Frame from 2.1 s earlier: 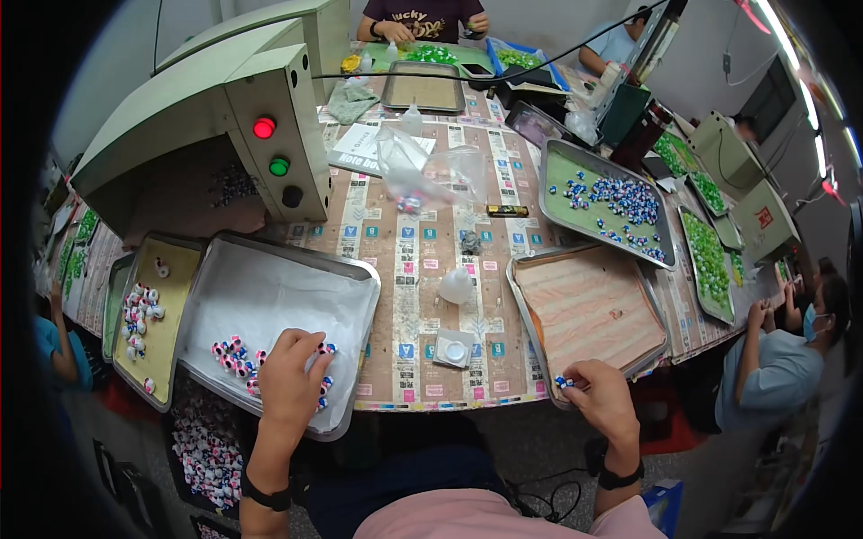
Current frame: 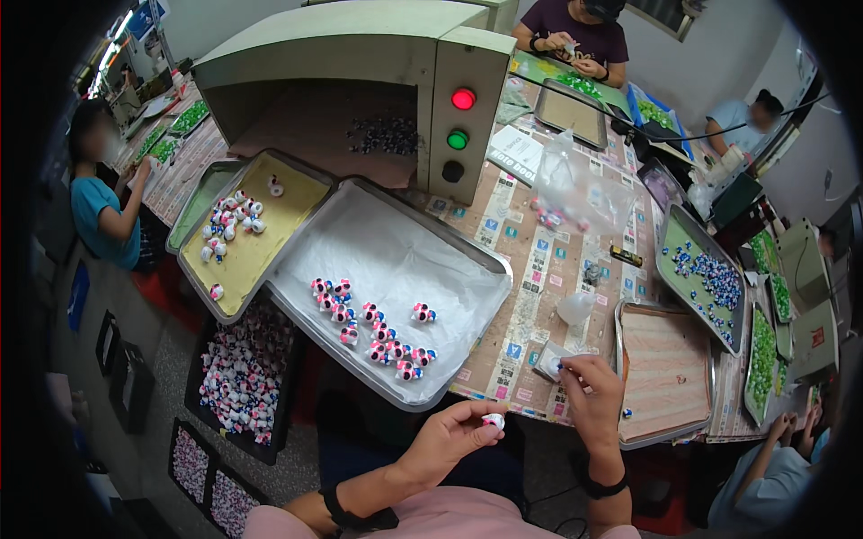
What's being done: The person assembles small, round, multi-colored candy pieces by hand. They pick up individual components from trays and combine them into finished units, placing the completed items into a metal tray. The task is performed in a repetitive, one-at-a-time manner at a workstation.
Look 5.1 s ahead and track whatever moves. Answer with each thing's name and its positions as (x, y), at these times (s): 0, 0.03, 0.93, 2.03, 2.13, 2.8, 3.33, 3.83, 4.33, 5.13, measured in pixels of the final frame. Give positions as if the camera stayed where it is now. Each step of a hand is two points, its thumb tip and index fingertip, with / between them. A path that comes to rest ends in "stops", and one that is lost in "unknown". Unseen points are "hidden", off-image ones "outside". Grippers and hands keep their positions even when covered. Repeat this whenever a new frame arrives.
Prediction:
round white and pink head piece: (494, 422) (494, 422) (505, 428) (446, 373) (422, 345) hidden hidden hidden hidden hidden
small blue body piece: (561, 367) (561, 367) (516, 431) (461, 370) (436, 343) hidden hidden hidden hidden hidden
left hand: (493, 430)/(501, 412) (494, 429)/(502, 411) (503, 437)/(510, 418) (453, 384)/(446, 364) (430, 354)/(425, 335) (238, 281)/(221, 259) (227, 275)/(214, 238) (231, 264)/(223, 242) (231, 260)/(230, 240) (259, 237)/(252, 219)
right hand: (565, 372)/(566, 363) (566, 374)/(567, 364) (521, 439)/(523, 425) (511, 434)/(511, 409) (517, 435)/(515, 414) (544, 452)/(540, 443) (525, 447)/(520, 438) (484, 433)/(479, 425) (465, 445)/(460, 436) (451, 441)/(446, 432)

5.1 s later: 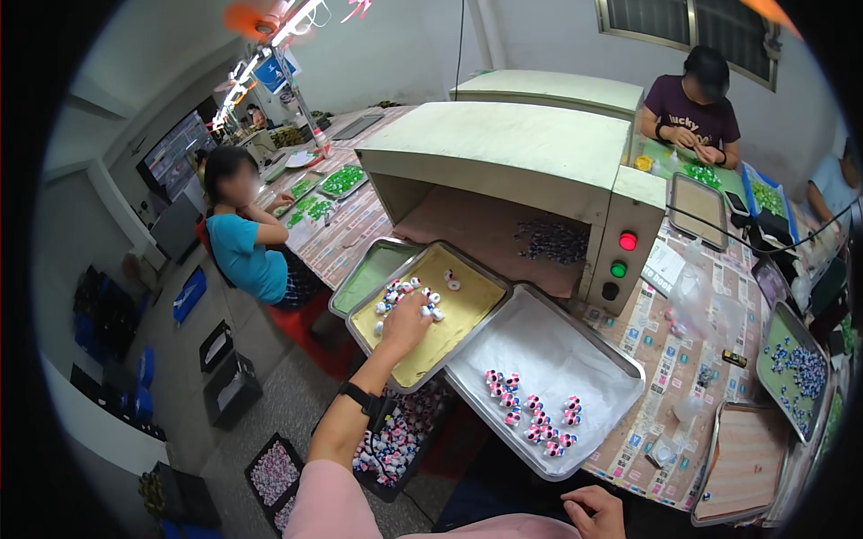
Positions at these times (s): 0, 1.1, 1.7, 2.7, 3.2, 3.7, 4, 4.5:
assembled pink, white and blue figure: (426, 309) (553, 391) stops
assembled pink, white and blue figure: hidden hidden hidden hidden hidden (403, 282) (424, 284) (553, 371)
left hand: (429, 318)/(424, 302) (548, 399)/(561, 382) (462, 352)/(466, 334) (382, 295)/(389, 283) (385, 292)/(391, 281) (408, 291)/(412, 281) (422, 292)/(428, 284) (506, 368)/(514, 357)

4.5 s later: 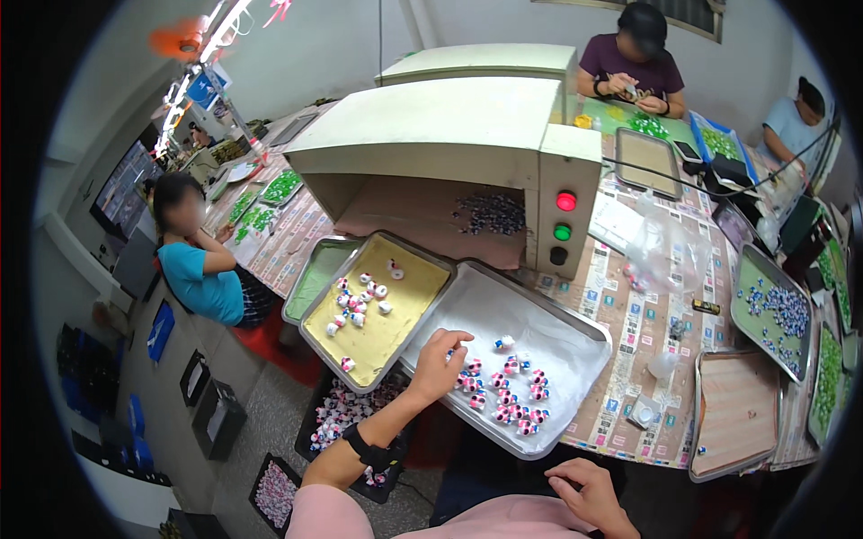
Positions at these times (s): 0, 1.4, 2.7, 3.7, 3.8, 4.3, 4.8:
round white and pink head piece: hidden hidden hidden hidden (381, 291) (437, 342) (456, 374)
left hand: (461, 350)/(468, 338) (364, 326)/(352, 305) (353, 313)/(342, 291) (383, 292)/(379, 289) (376, 288)/(384, 293) (452, 346)/(447, 336) (454, 374)/(465, 363)

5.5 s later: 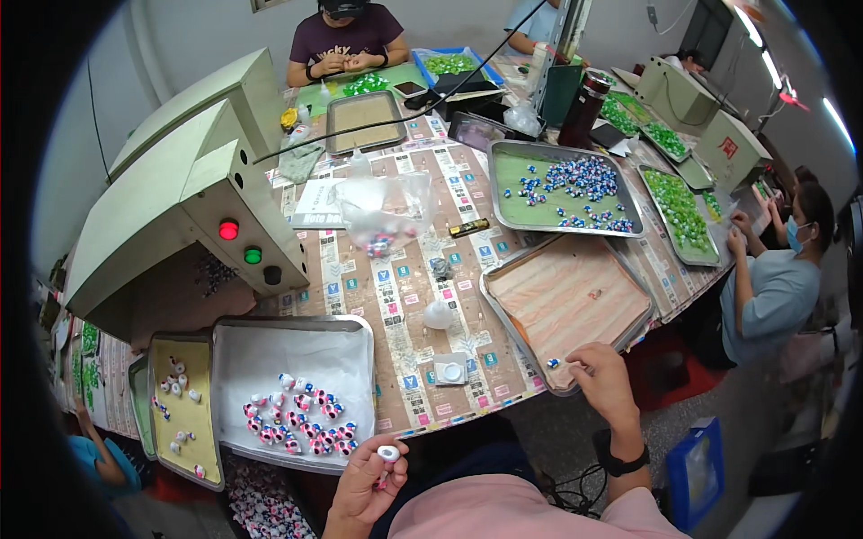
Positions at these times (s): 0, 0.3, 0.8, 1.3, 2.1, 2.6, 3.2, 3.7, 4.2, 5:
small blue body piece: (553, 362) (549, 350) (470, 402) (465, 372) (461, 371) (437, 431) (433, 444) (361, 431) hidden hidden
round white and pink head piece: (388, 453) (400, 453) (411, 444) (424, 441) (430, 435) (432, 433) (432, 443) (354, 431) hidden hidden
left hand: (370, 454)/(387, 437) (382, 450)/(401, 436) (400, 449)/(412, 428) (412, 447)/(428, 423) (416, 440)/(431, 421) (419, 438)/(433, 419) (428, 443)/(437, 431) (360, 435)/(356, 418) (300, 424)/(290, 411) (209, 455)/(180, 444)
right hand: (575, 370)/(573, 360) (553, 359)/(547, 346) (477, 405)/(469, 391) (474, 375)/(470, 365) (470, 371)/(465, 363) (450, 433)/(446, 419) (446, 446)/(439, 436) (420, 447)/(410, 432) (433, 442)/(425, 435) (434, 448)/(426, 441)

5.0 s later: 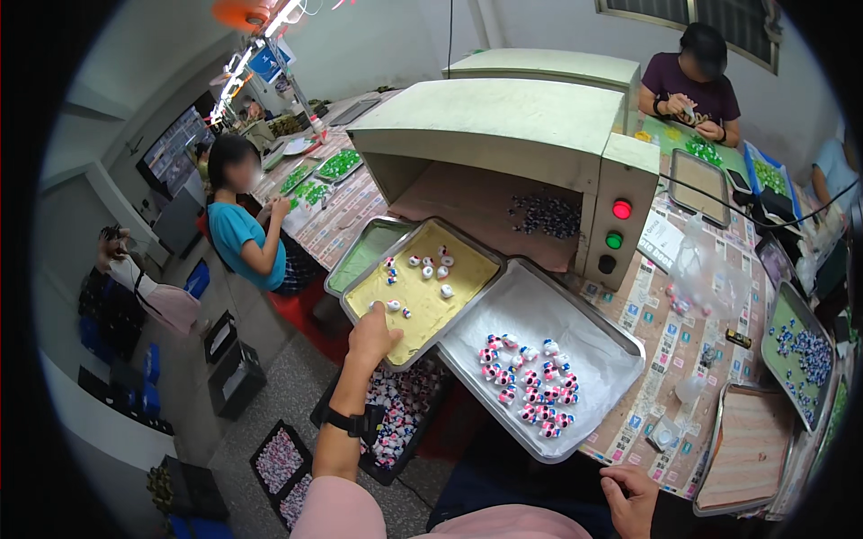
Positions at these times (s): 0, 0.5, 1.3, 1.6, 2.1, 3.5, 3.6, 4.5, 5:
handful of white and pink pieces: hidden hidden (389, 297) (370, 297) (395, 273) (481, 239) (448, 273) (422, 397) (441, 418)
left hand: (396, 334)/(376, 305) (398, 309)/(375, 290) (397, 294)/(395, 292) (365, 274)/(372, 278) (400, 282)/(398, 267) (483, 217)/(491, 223) (448, 251)/(463, 253) (421, 381)/(436, 383) (441, 400)/(458, 392)

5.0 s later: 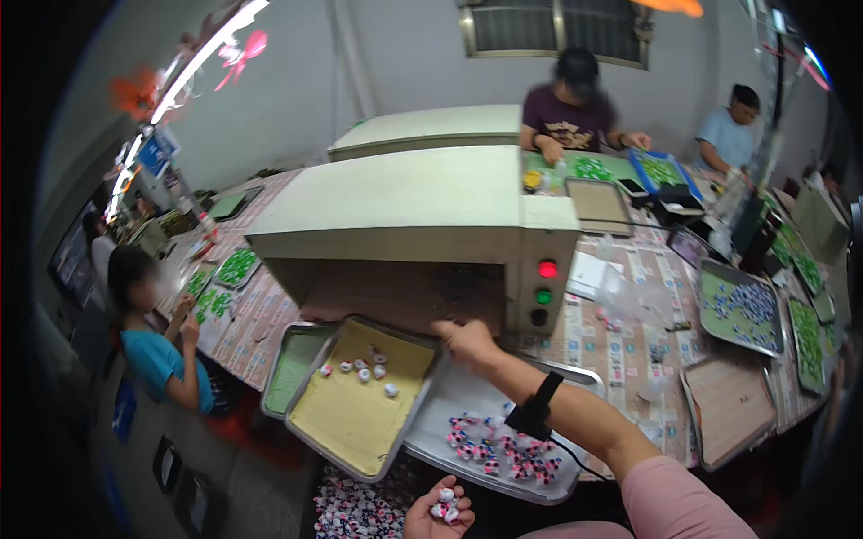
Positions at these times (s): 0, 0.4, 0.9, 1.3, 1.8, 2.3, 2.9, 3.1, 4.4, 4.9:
handful of white and pink pieces: (445, 507) (497, 512) (570, 518) (612, 501) (618, 493) (601, 496) (597, 500) (596, 498) (598, 485) (596, 485)
handful of small blue body pieces: hidden (676, 450) (721, 424) (722, 432) stops
small blue body piece: hidden hidden hidden hidden (688, 451) (661, 456) (658, 443) (655, 436) (635, 474) (633, 479)
round white and pink head piece: hidden hidden (579, 501) (623, 484) (632, 472) (617, 470) (617, 477) (619, 475) stops
left hand: (436, 491)/(449, 478) (493, 488)/(504, 501) (573, 497)/(590, 493) (615, 478)/(628, 473) (625, 468)/(639, 463) (611, 471)/(622, 460) (609, 472)/(622, 469) (611, 472)/(622, 469) (625, 473)/(626, 473) (624, 480)/(624, 476)
right hand: (438, 332)/(440, 339) (665, 425)/(653, 428) (711, 420)/(714, 413) (724, 426)/(726, 414) (694, 453)/(690, 441) (667, 458)/(661, 447) (662, 447)/(662, 439) (656, 439)/(657, 432) (639, 479)/(639, 468) (636, 484)/(637, 474)

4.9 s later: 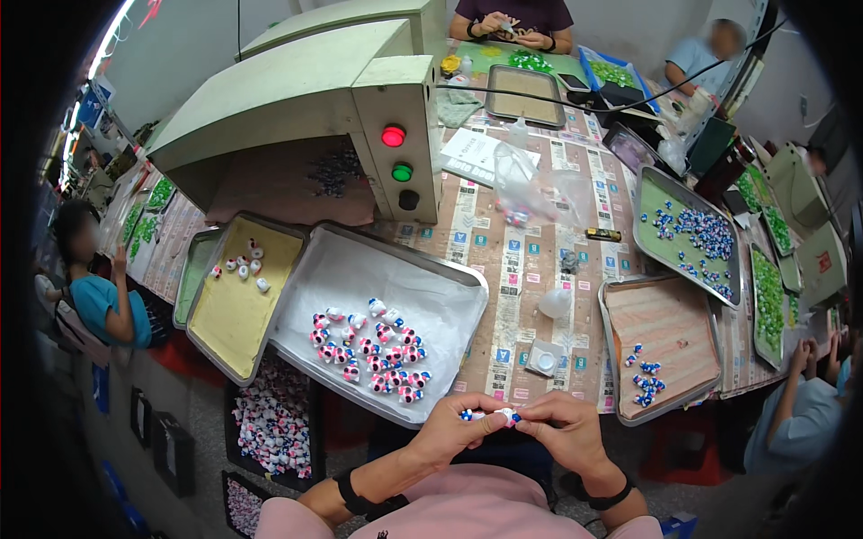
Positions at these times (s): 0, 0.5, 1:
small translucent glue bottle: (554, 302) (554, 302) (572, 312)
handful of white and pink pieces: (469, 416) (438, 392) (407, 367)
small blue body piece: (516, 418) (443, 353) (441, 350)
round white and pink head piece: (504, 418) (432, 350) hidden
left hand: (503, 417)/(508, 412) (438, 357)/(436, 345) (425, 368)/(432, 363)
right hand: (519, 426)/(520, 413) (567, 337)/(578, 305) (561, 321)/(572, 296)

